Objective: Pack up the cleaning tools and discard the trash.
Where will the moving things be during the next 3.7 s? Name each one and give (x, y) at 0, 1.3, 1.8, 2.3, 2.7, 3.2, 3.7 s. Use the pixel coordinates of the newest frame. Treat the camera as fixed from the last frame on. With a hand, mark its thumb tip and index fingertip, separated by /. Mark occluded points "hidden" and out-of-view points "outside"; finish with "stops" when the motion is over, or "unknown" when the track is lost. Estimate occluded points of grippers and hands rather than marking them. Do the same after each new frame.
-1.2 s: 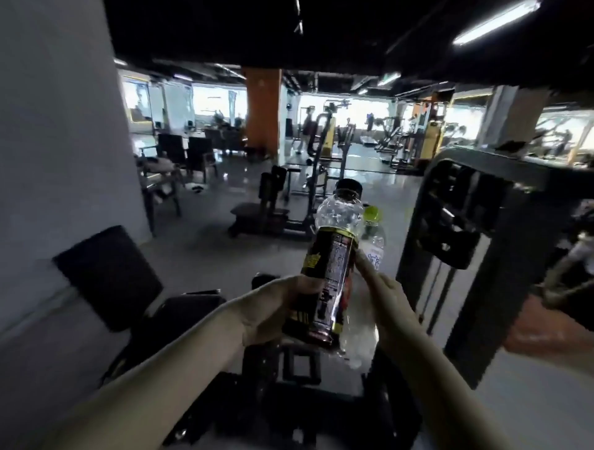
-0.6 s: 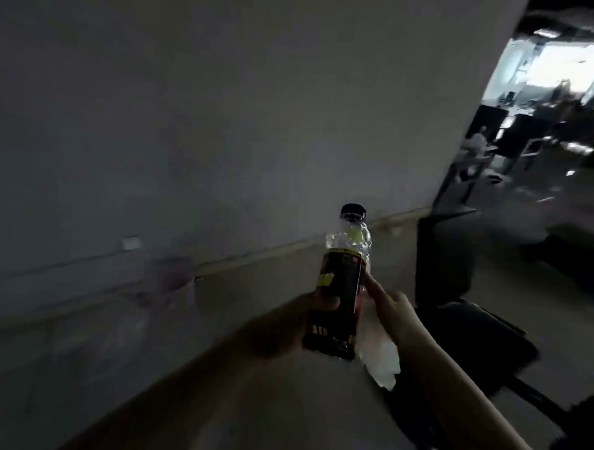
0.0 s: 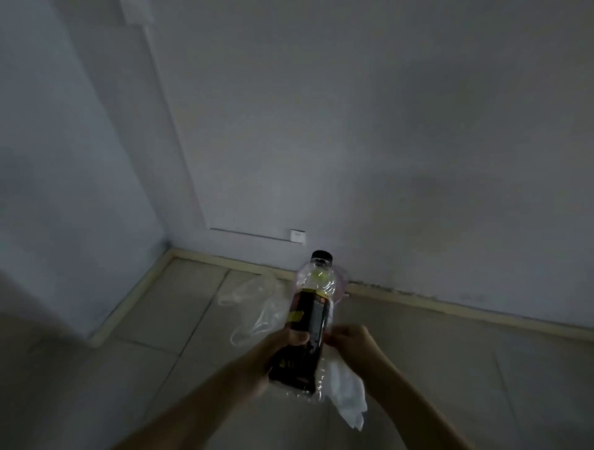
pair of plastic bottles, one black-labelled and one green-capped: (307, 327) (224, 289) (226, 297) (228, 305) (251, 299) (269, 292) (264, 276)
white tissue: (346, 390) (303, 287) stops
clear plastic bag: (257, 306) (257, 306) (257, 306) (259, 299) (260, 292) (275, 293) (271, 288)
left hand: (316, 342)/(316, 330) (230, 283)/(228, 301) unknown
right hand: (324, 340)/(325, 350) (292, 284)/(295, 285) (238, 328)/(235, 325) (269, 305)/(264, 301) (272, 302)/(267, 298) (286, 290)/(282, 287) (295, 263)/(293, 262)

